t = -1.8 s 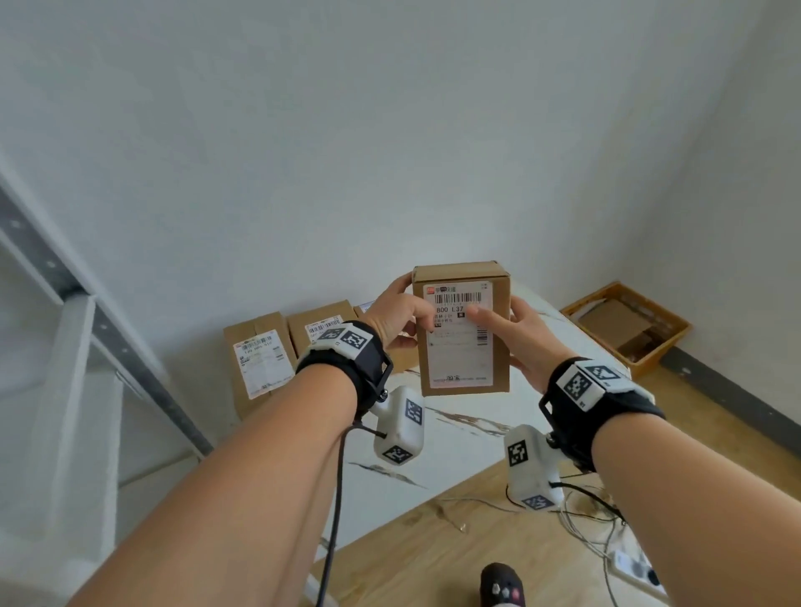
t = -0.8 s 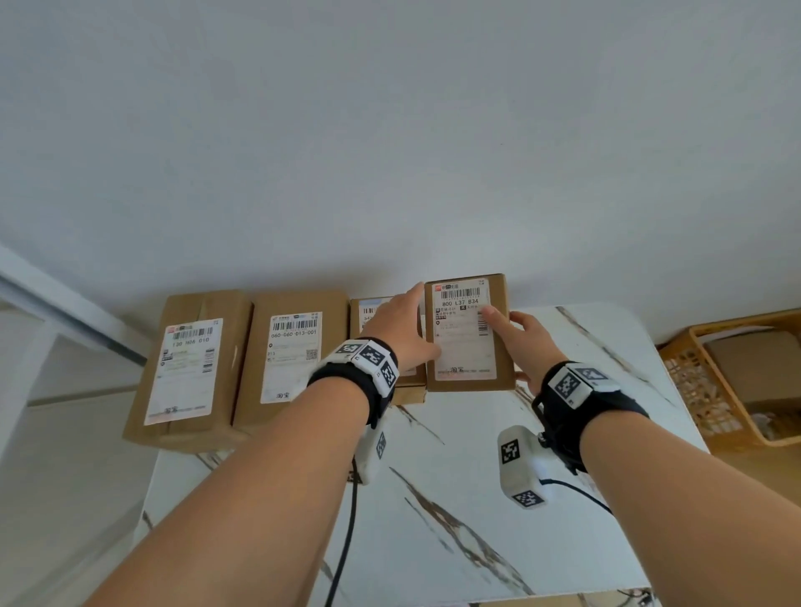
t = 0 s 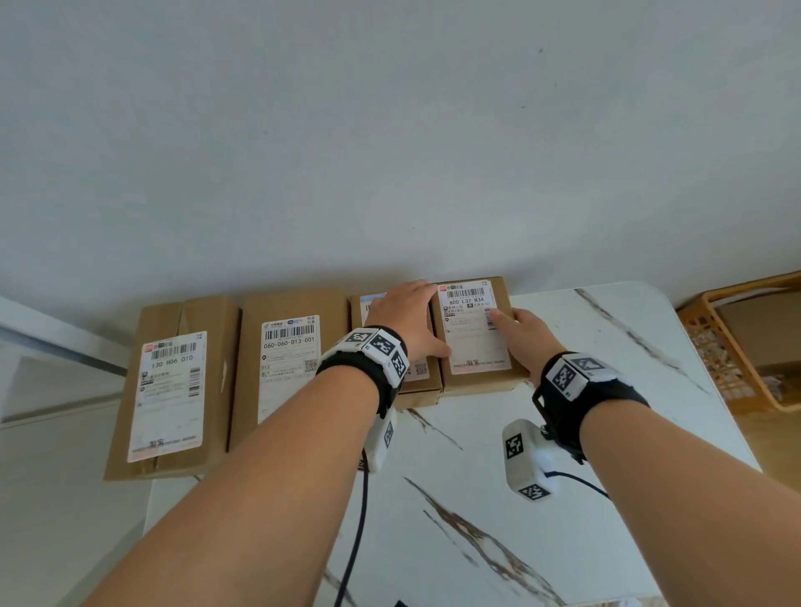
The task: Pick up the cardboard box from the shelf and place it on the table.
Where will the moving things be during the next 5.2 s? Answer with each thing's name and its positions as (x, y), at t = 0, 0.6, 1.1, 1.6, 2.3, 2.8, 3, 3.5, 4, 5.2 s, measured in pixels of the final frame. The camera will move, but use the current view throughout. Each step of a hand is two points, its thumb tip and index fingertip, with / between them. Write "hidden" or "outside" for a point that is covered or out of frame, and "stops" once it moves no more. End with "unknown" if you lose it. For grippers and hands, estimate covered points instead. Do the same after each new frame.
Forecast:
left hand: (452, 348)/(436, 283) (442, 349)/(435, 315) (390, 540)/(379, 474) outside outside unknown
right hand: (489, 309)/(489, 316) (487, 358)/(494, 318) (440, 544)/(444, 489) outside outside unknown

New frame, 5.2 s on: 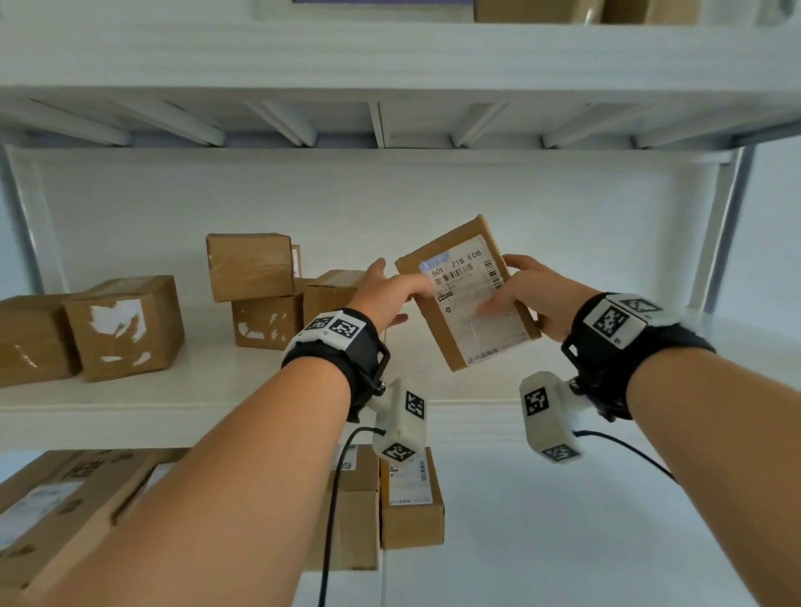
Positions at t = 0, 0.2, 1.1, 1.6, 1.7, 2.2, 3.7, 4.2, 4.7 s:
cardboard box with blue-tab label 501-218: (468, 294) (484, 296) outside outside outside outside outside outside outside
left hand: (437, 293)/(389, 259) (472, 287)/(451, 274) (778, 423)/(745, 373) outside outside outside outside outside outside
right hand: (483, 315)/(486, 269) (492, 325)/(480, 292) outside outside outside outside outside outside outside

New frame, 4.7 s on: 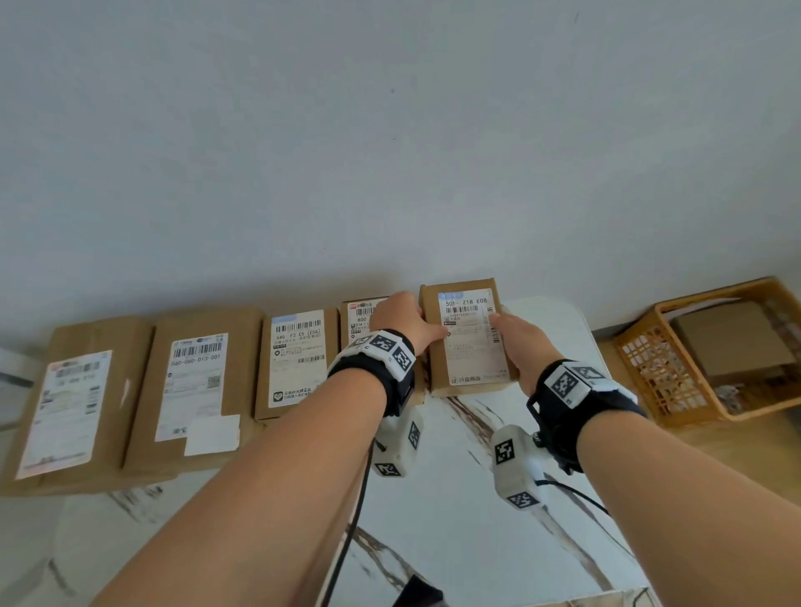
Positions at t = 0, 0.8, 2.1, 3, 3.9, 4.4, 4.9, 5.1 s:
cardboard box with blue-tab label 501-218: (468, 337) (463, 366) outside hidden hidden hidden hidden hidden
left hand: (448, 327)/(428, 333) (425, 343)/(422, 337) outside outside unknown
right hand: (493, 314)/(478, 319) (491, 349)/(494, 320) outside outside unknown

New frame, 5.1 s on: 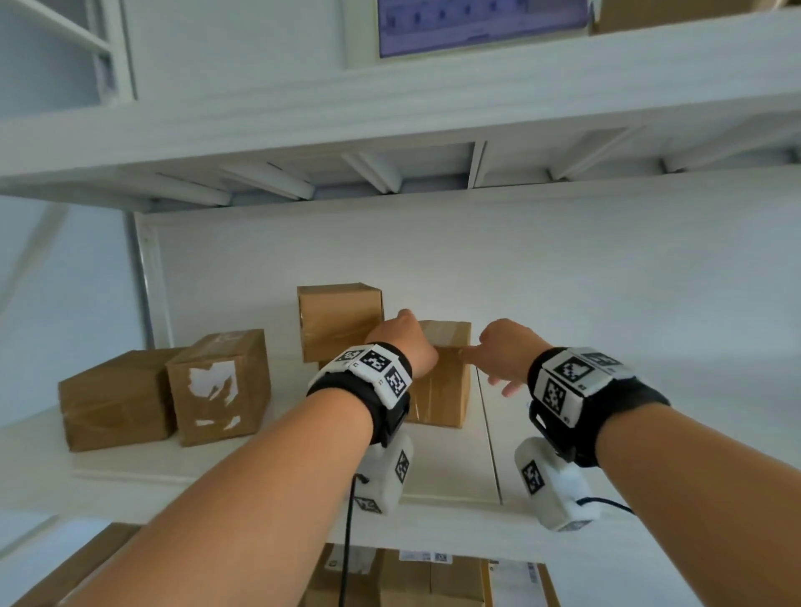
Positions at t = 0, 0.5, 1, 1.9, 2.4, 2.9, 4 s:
taped cardboard box with blue-tab QR label: (441, 373) (458, 350) (480, 375) (598, 474) outside hidden hidden
left hand: (416, 349)/(411, 323) (415, 337)/(425, 302) (474, 396)/(437, 282) (527, 471)/(534, 407) outside unknown
right hand: (467, 352)/(479, 363) (465, 330)/(481, 341) (489, 308)/(508, 321) (584, 404)/(716, 332) outside unknown

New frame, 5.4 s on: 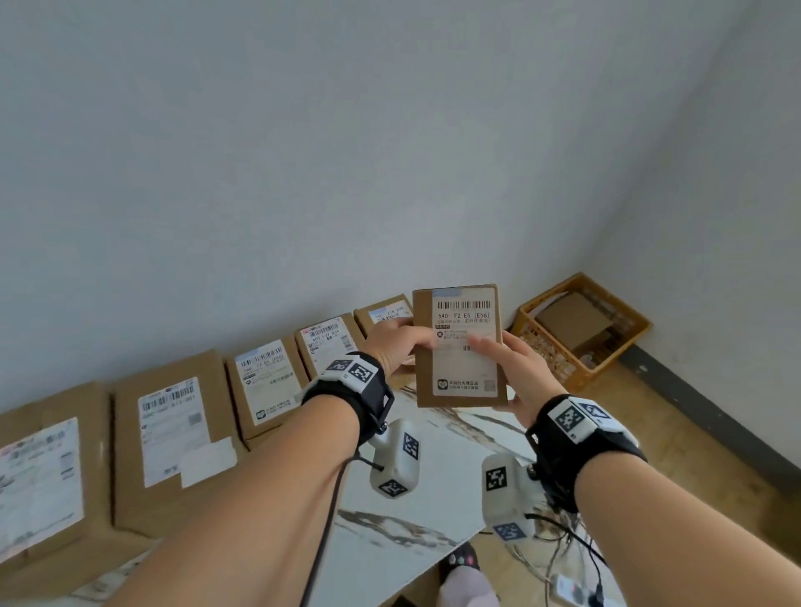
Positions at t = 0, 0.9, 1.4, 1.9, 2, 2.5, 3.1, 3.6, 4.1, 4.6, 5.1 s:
taped cardboard box with blue-tab QR label: (459, 347) (439, 313) stops
left hand: (434, 347)/(441, 337) (423, 324)/(401, 296) (422, 323)/(403, 294) (384, 333)/(371, 314) (362, 351)/(349, 331) outside unknown
right hand: (468, 342)/(475, 332) (449, 296)/(451, 312) (448, 304)/(450, 311) (433, 316)/(425, 308) (409, 332)/(400, 325) outside/(150, 599) unknown

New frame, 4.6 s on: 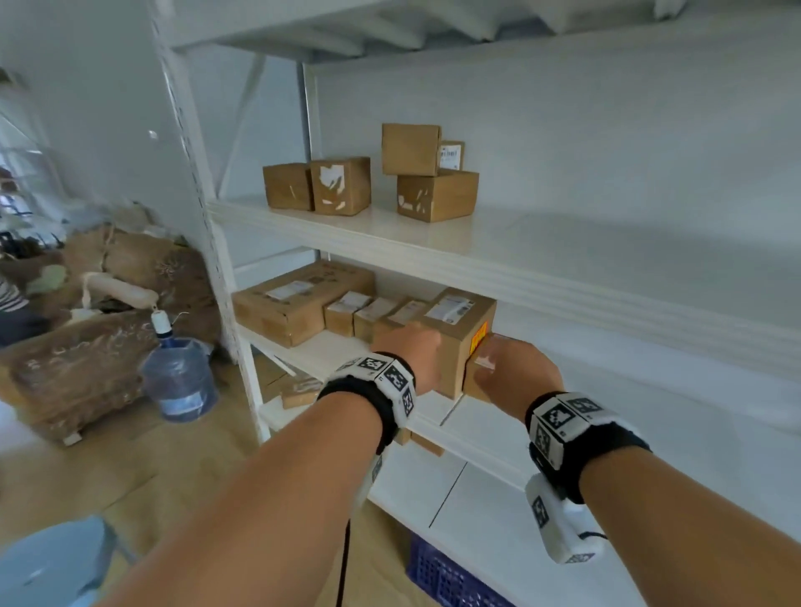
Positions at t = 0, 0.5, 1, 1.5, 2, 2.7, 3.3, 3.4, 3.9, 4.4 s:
cardboard box with blue-tab label 290-511: (411, 149) (411, 149) (418, 154) (426, 134) (429, 131) (449, 186) (634, 283) (716, 321) outside outside
left hand: (431, 362)/(436, 344) (388, 221)/(397, 211) (393, 120)/(377, 113) (398, 92)/(396, 100) (399, 142)/(403, 92) (408, 134)/(439, 156) (602, 212)/(618, 228) (681, 242)/(692, 257) outside outside
right hand: (483, 368)/(477, 354) (443, 218)/(444, 211) (433, 142)/(449, 127) (410, 147)/(440, 125) (420, 89)/(441, 110) (432, 145)/(452, 167) (632, 230)/(649, 252) (731, 266)/(737, 287) outside unknown

